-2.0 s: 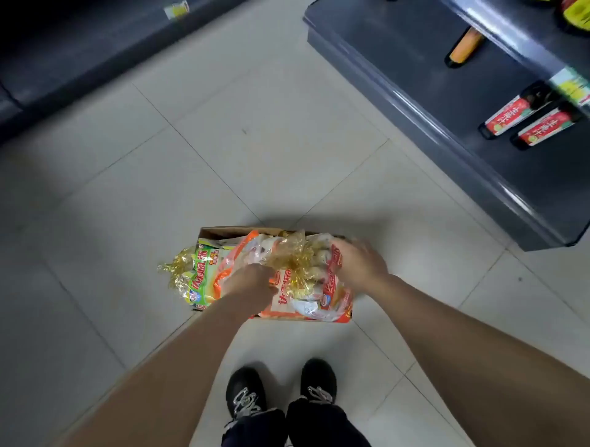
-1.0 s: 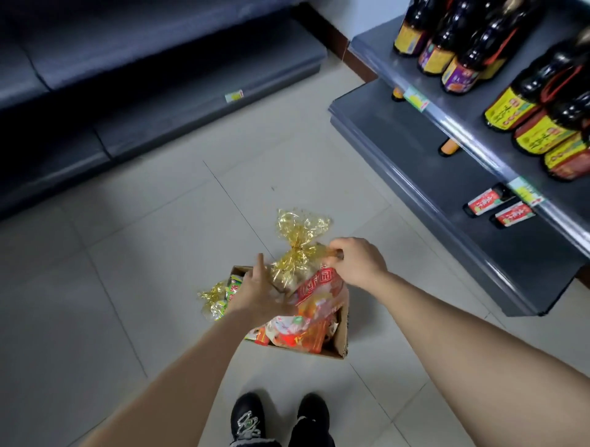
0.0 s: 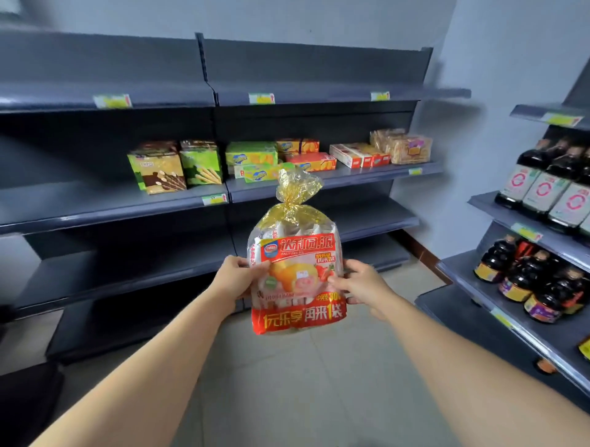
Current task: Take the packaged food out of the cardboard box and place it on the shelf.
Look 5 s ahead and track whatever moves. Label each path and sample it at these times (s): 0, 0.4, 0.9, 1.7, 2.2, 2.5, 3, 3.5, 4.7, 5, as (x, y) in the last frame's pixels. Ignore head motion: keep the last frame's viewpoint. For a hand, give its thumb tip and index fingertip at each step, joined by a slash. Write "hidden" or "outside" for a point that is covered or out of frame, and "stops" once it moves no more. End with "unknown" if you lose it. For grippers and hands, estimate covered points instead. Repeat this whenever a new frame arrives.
red and pink snack cake bag with gold top: (296, 269) (249, 187) (262, 107) (321, 45) (356, 44) (363, 46) (365, 52) (361, 56) stops
left hand: (272, 263)/(263, 269) (228, 203)/(221, 177) (239, 117)/(232, 98) (303, 44)/(299, 43) (341, 47)/(337, 45) (351, 46)/(346, 44) (353, 52)/(354, 50) (353, 58)/(353, 59) (353, 73)/(351, 72) (360, 72)/(358, 73)
right hand: (327, 278)/(331, 266) (278, 196)/(291, 194) (284, 113)/(290, 115) (338, 52)/(343, 44) (370, 49)/(374, 42) (376, 52)/(381, 47) (377, 55)/(381, 54) (372, 60)/(375, 59) (377, 73)/(377, 71) (390, 75)/(390, 70)

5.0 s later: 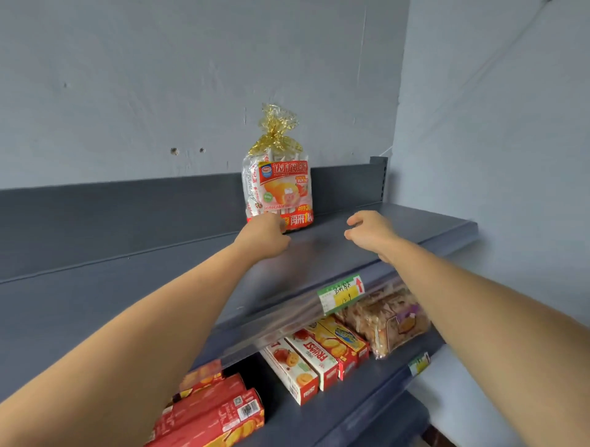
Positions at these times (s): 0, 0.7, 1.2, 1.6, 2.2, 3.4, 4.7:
left hand: (285, 235)/(282, 231) (373, 380)/(377, 366) outside outside unknown
right hand: (351, 232)/(348, 219) (529, 430)/(515, 395) outside unknown

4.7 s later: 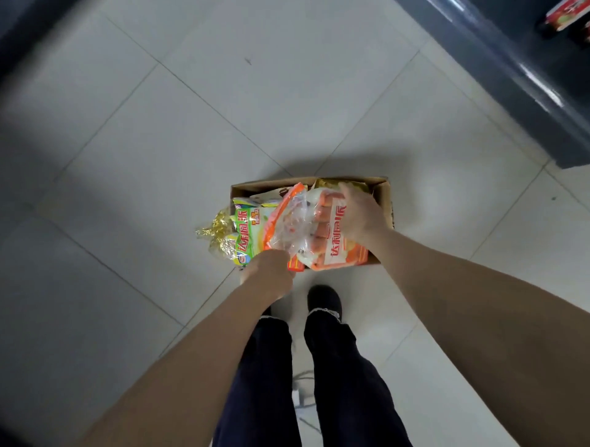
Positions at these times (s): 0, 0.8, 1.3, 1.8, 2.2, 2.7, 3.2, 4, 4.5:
orange snack cake bag with clear top: (327, 229) (323, 234) (249, 177) hidden hidden hidden hidden hidden hidden
left hand: (291, 268)/(286, 256) (305, 264)/(274, 231) (158, 190)/(111, 149) unknown
right hand: (343, 213)/(338, 184) (337, 194)/(342, 178) (276, 62)/(293, 57) unknown

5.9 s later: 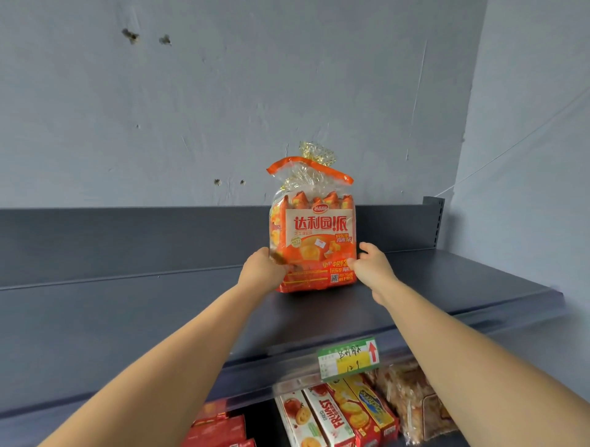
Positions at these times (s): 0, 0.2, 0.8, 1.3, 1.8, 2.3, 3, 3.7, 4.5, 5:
orange snack cake bag with clear top: (313, 236) (314, 237) (290, 244) stops
left hand: (294, 262)/(277, 256) (290, 276)/(282, 274) (320, 296)/(318, 289) outside/(374, 439) outside unknown
right hand: (350, 258)/(361, 244) (352, 267)/(363, 252) (407, 316)/(417, 301) outside unknown

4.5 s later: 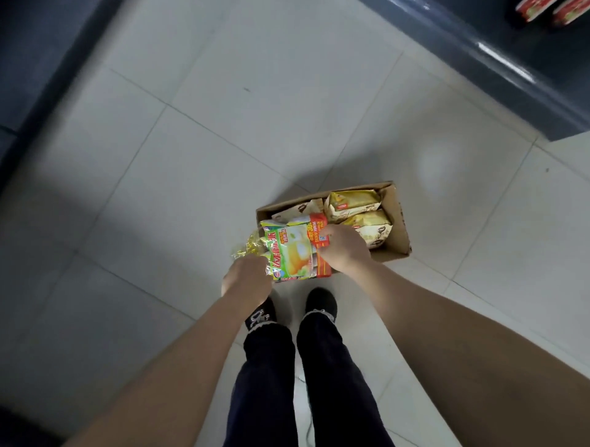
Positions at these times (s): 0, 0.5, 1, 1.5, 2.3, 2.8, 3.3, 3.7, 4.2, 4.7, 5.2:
green and yellow snack cake bag with gold top: (293, 249) (290, 251) (276, 250) (218, 221) hidden hidden hidden hidden hidden hidden hidden
left hand: (265, 273)/(266, 261) (284, 274)/(279, 280) (268, 272)/(242, 249) (206, 265)/(180, 232) unknown
right hand: (321, 246)/(321, 235) (302, 226)/(300, 211) (306, 230)/(311, 227) (285, 183)/(290, 201) unknown

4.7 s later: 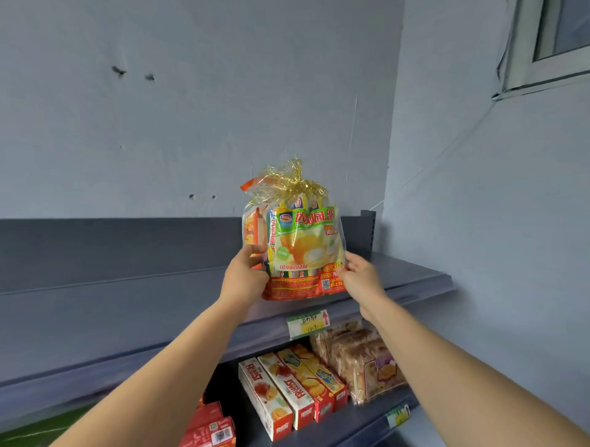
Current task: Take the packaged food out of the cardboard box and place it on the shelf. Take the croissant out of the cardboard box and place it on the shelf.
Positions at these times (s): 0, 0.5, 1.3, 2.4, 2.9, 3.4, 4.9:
green and yellow snack cake bag with gold top: (303, 244) (306, 249) (308, 251) (298, 263) (298, 263) (298, 263) hidden
left hand: (261, 272)/(268, 252) (268, 278)/(274, 259) (274, 288)/(266, 262) outside/(308, 429) outside unknown
right hand: (339, 267)/(337, 251) (335, 274)/(333, 257) (335, 278)/(344, 260) outside outside unknown

